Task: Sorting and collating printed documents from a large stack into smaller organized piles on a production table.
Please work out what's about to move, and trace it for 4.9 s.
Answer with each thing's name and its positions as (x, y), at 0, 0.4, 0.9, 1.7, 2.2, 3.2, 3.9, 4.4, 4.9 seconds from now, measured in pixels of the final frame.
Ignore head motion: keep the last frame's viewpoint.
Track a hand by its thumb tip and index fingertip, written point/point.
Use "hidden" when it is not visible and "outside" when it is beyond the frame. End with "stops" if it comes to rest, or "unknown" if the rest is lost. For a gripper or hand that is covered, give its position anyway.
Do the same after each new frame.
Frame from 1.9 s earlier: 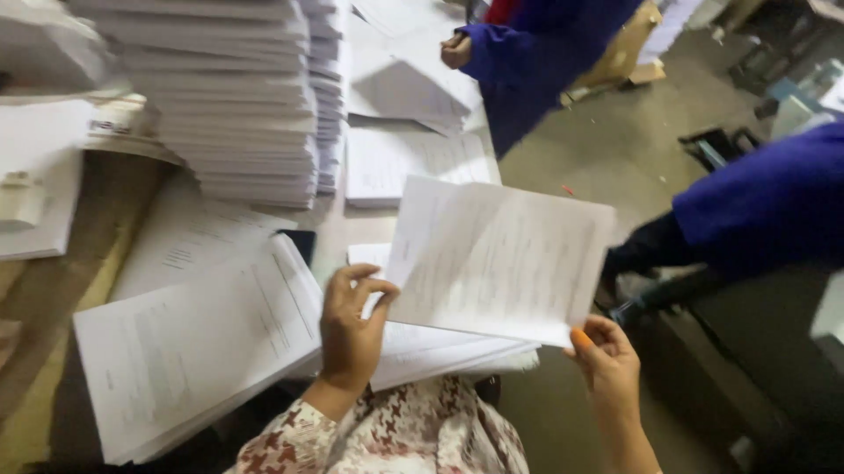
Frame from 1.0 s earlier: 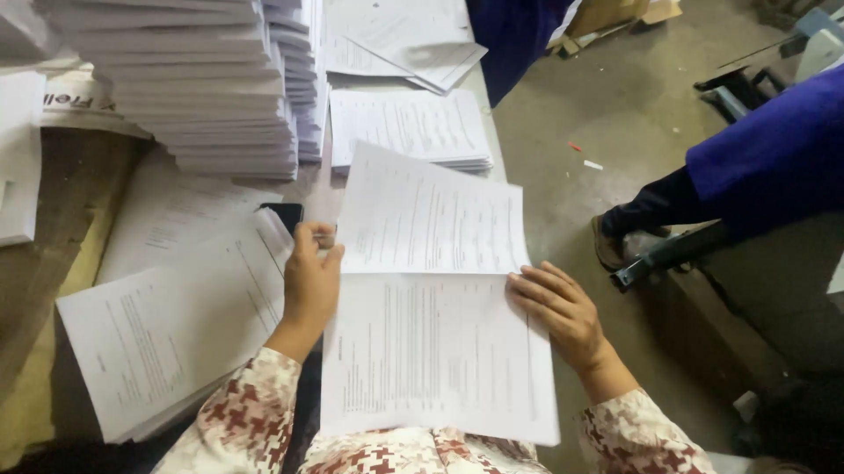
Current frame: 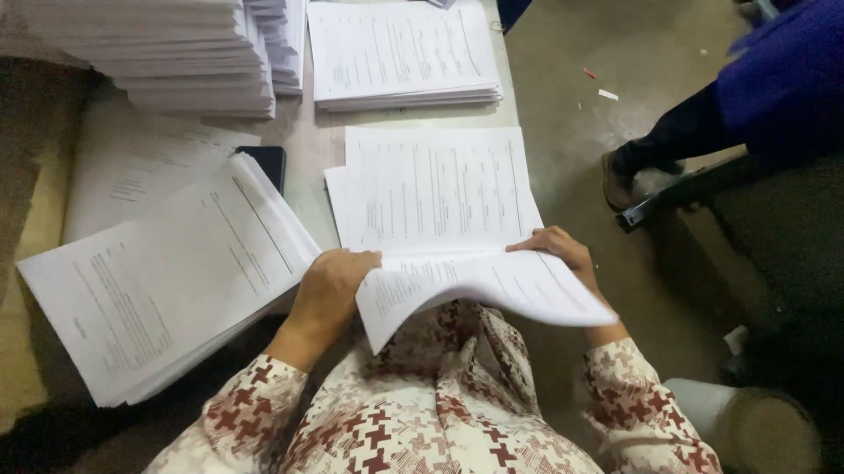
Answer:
folded printed sheet: (448, 244) (448, 188) (435, 193) (434, 199) (434, 199) hidden hidden hidden hidden
folded printed sheet: (404, 50) (404, 50) (404, 50) (404, 50) (415, 50) (488, 173) (446, 214) (423, 248) (438, 249)
left hand: (382, 273)/(380, 273) (373, 220)/(362, 216) (415, 269)/(425, 250) (363, 261)/(370, 255) (382, 256)/(370, 245) (368, 239)/(363, 228) (303, 196)/(287, 199) (327, 209)/(307, 193) (343, 299)/(370, 271)
right hand: (540, 266)/(517, 249) (510, 227)/(541, 192) (449, 257)/(446, 244) (543, 216)/(533, 209) (491, 90)/(511, 78) (569, 248)/(578, 231) (618, 253)/(679, 231) (532, 271)/(509, 257) (522, 269)/(515, 268)

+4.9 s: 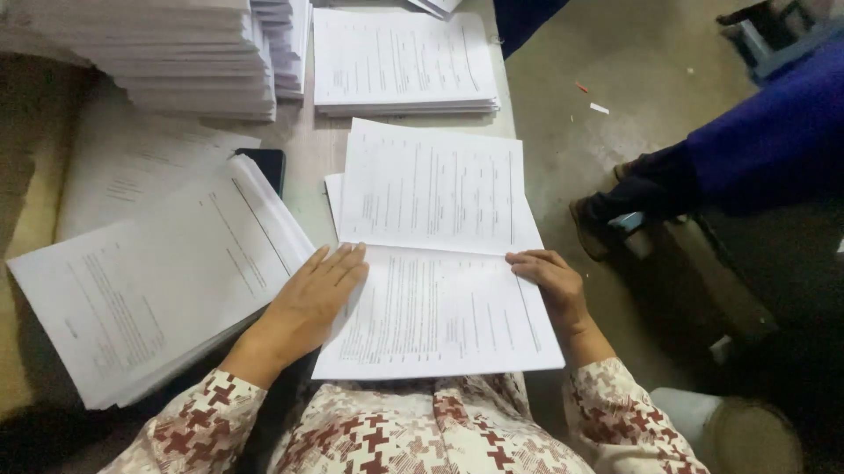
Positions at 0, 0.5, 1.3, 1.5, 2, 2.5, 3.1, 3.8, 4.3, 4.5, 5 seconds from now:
folded printed sheet: (435, 250) (441, 223) (433, 200) (435, 200) (419, 202) (411, 198) (411, 198) hidden hidden hidden hidden
folded printed sheet: (404, 57) (404, 57) (404, 57) (404, 57) (404, 57) (388, 50) (483, 78) (486, 225) (466, 230) (438, 229) (440, 266)
left hand: (338, 300)/(366, 273) (351, 254)/(353, 238) (400, 276)/(407, 264) (413, 283)/(419, 266) (347, 286)/(352, 269) (346, 263)/(359, 268) (368, 203)/(360, 177) (377, 268)/(375, 260) (327, 182)/(316, 179) (320, 191)/(308, 187) (351, 302)/(369, 284)
right hand: (515, 273)/(509, 272) (523, 245)/(525, 234) (490, 246)/(488, 244) (426, 289)/(422, 269) (526, 304)/(507, 273) (480, 93)/(503, 87) (565, 145)/(581, 135) (581, 278)/(602, 246) (595, 255)/(606, 244) (559, 255)/(544, 250) (519, 284)/(512, 275)

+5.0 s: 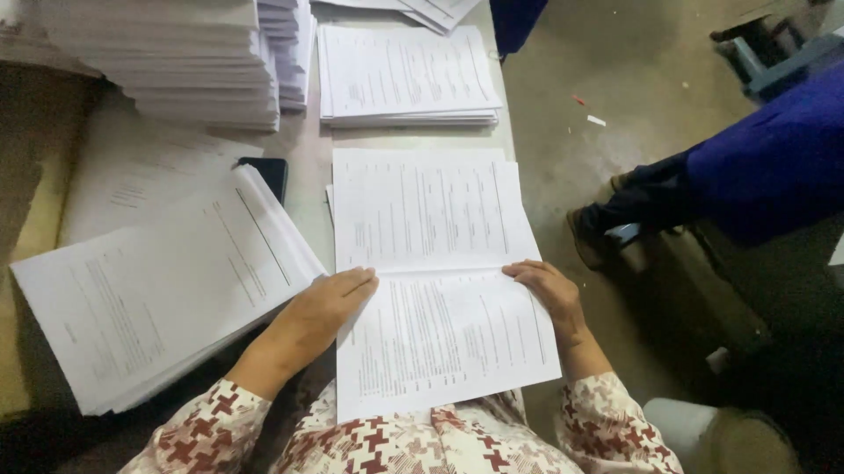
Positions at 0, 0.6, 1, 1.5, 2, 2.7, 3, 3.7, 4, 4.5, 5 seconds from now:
folded printed sheet: (442, 273) (443, 225) (438, 217) (441, 217) (431, 223) (433, 224) (433, 224) hidden hidden hidden hidden
bundle of folded printed sheets: (431, 268) (431, 268) (431, 268) (431, 268) (431, 268) (431, 268) (431, 268) (486, 266) (516, 231) (471, 257) (457, 301)
left hand: (353, 309)/(371, 290) (374, 262)/(359, 255) (370, 253)/(374, 235) (383, 288)/(384, 290) (368, 265)/(373, 264) (400, 231)/(355, 182) (392, 213)/(347, 175) (393, 268)/(357, 223) (410, 227)/(402, 211) (394, 250)/(373, 216) (388, 266)/(367, 250)
right hand: (519, 290)/(512, 282) (526, 240)/(533, 232) (504, 236)/(525, 230) (445, 300)/(454, 277) (496, 282)/(506, 273) (416, 316)/(429, 266) (480, 295)/(501, 257) (552, 276)/(554, 260) (580, 261)/(588, 262) (525, 262)/(538, 251) (524, 274)/(529, 259)

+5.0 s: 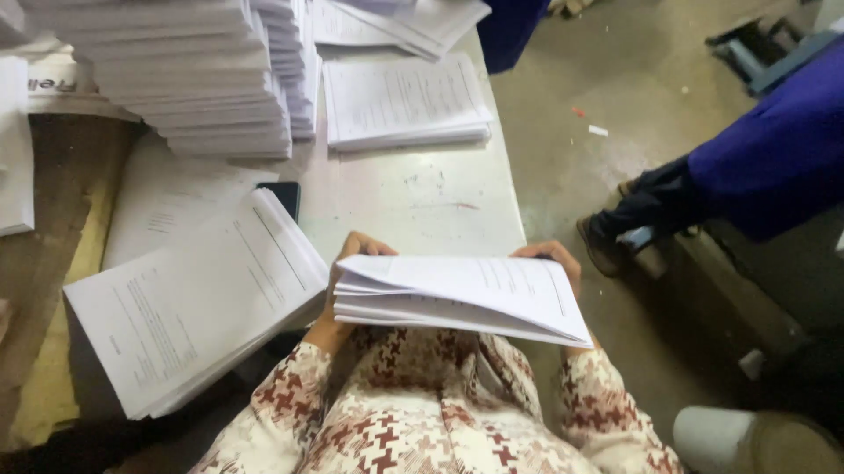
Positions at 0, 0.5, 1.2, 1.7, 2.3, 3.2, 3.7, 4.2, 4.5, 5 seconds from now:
bundle of folded printed sheets: (459, 296) (467, 314) (445, 239) (448, 239) (445, 238) (445, 238) (447, 243) stops
left hand: (395, 272)/(376, 259) (397, 278)/(377, 265) (392, 301)/(375, 256) (391, 296)/(390, 286) (386, 292)/(387, 288) (384, 292)/(389, 264) (385, 300)/(358, 240) (390, 290)/(386, 271) (396, 264)/(402, 268) (386, 278)/(378, 257)
right hand: (522, 270)/(527, 257) (524, 275)/(520, 266) (507, 281)/(540, 220) (464, 323)/(468, 281) (515, 304)/(523, 272) (526, 289)/(544, 277) (728, 396)/(630, 238) (497, 409)/(497, 374) (484, 420)/(477, 382) (481, 412)/(476, 377)

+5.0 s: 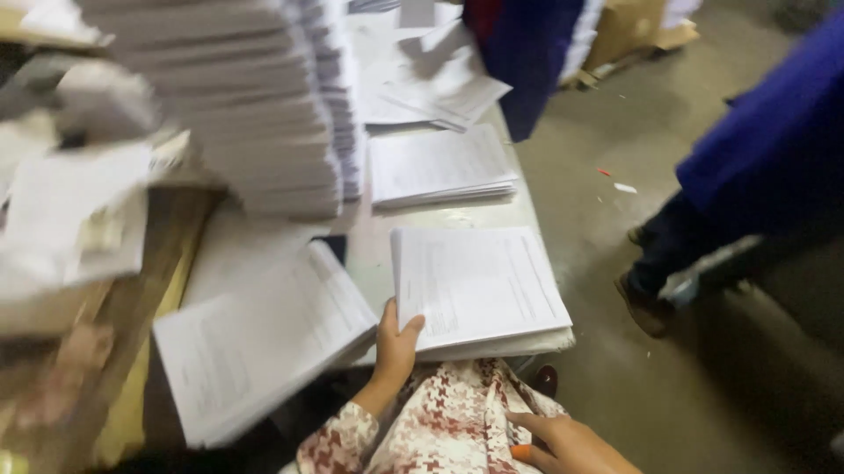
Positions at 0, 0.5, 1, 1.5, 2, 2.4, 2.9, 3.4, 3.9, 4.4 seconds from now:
bundle of folded printed sheets: (479, 287) (451, 277) (388, 284) (363, 287) (313, 300) (275, 335) (261, 335) (256, 340) stops
folded printed sheet: (440, 163) (440, 163) (440, 163) (440, 163) (440, 163) (440, 163) (440, 163) (440, 163) (444, 164) (510, 208)
left hand: (419, 318)/(411, 299) (389, 321)/(380, 297) (337, 339)/(325, 332) (315, 347)/(301, 333) (252, 368)/(224, 357) (218, 399)/(186, 397) (225, 390)/(199, 355) (271, 392)/(230, 356) (289, 350)/(272, 319) (410, 262)/(390, 232)
right hand: (513, 451)/(507, 418) (633, 348)/(632, 292) (579, 297)/(567, 253) (570, 186)/(561, 205) (384, 303)/(391, 270) (335, 313)/(340, 275) (300, 372)/(302, 316) (403, 346)/(400, 295) (510, 178)/(521, 167) (579, 251)/(590, 244)

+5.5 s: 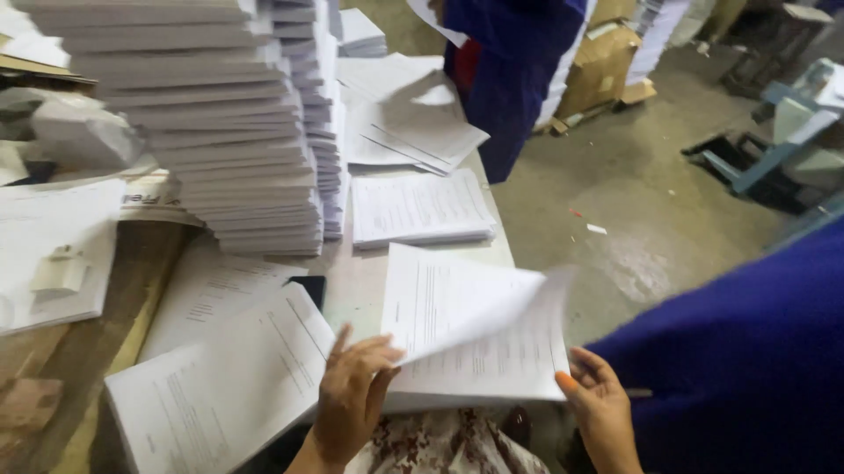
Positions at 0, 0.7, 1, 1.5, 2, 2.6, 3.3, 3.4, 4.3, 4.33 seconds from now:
folded printed sheet: (475, 329) (457, 346) (461, 357) (466, 362) (455, 326) (453, 328) (457, 336) stops
left hand: (395, 369)/(396, 364) (379, 326)/(364, 311) (385, 398)/(407, 369) (377, 407)/(401, 377) (398, 366)/(388, 340) (402, 406)/(413, 380) (389, 371)/(399, 297) (385, 375)/(395, 296) (386, 381)/(392, 289) (385, 380)/(392, 289)
right hand: (561, 378)/(574, 351) (535, 370)/(526, 360) (523, 375)/(515, 367) (538, 363)/(531, 354) (524, 342)/(536, 327) (490, 394)/(491, 372) (530, 387)/(532, 386) (535, 358)/(553, 378) (480, 225)/(502, 215) (485, 226)/(506, 216)

